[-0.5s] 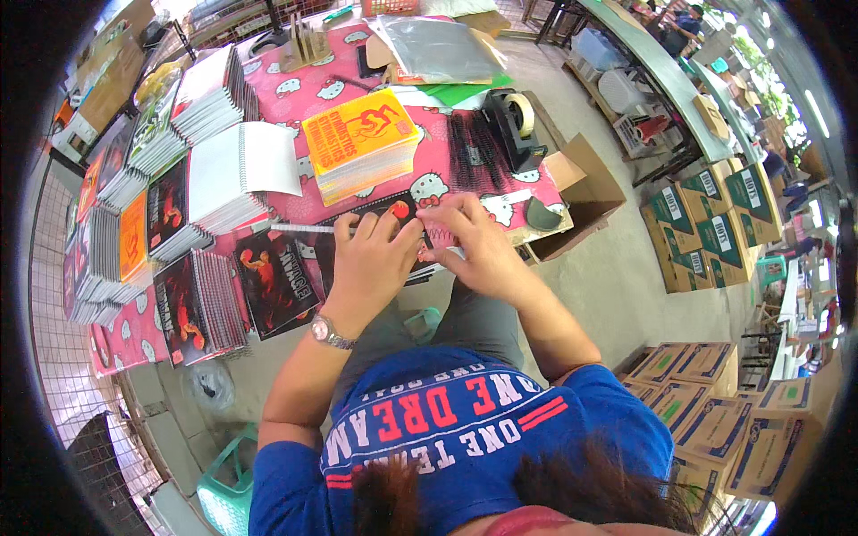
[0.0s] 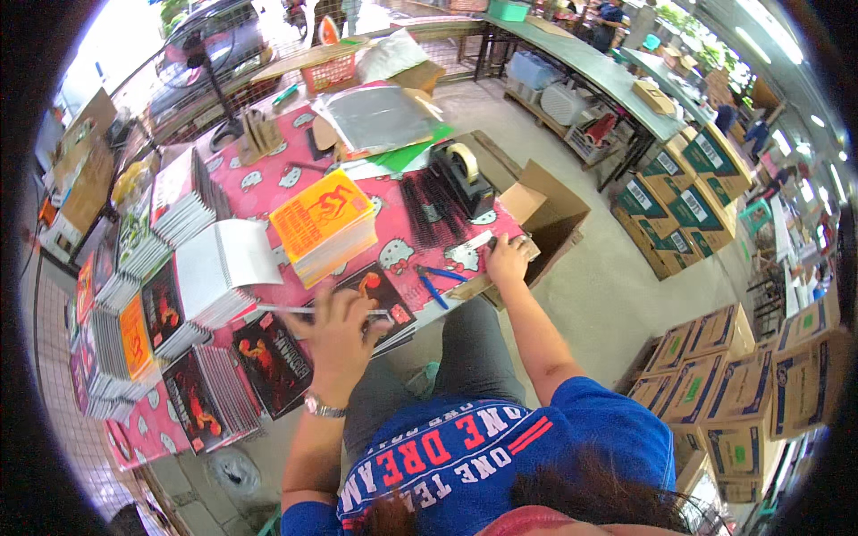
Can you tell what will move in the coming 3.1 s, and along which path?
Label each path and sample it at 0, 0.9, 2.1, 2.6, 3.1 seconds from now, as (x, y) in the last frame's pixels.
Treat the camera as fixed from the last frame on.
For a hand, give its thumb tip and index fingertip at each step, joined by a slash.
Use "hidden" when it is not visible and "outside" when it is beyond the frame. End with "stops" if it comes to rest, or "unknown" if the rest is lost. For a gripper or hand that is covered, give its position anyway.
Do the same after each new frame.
spiral-bound notebook: (323, 311) (329, 315) (341, 315) (346, 322) (353, 317)
dark green stone-like block: (501, 244) (390, 300) (366, 289) (357, 303) (345, 281)
left hand: (377, 320)/(367, 312) (371, 331)/(344, 314) (343, 325)/(323, 309) (352, 332)/(329, 317) (333, 322)/(313, 309)
right hand: (483, 247)/(504, 238) (390, 309)/(366, 308) (370, 297)/(338, 299) (363, 312)/(343, 314) (357, 295)/(332, 293)

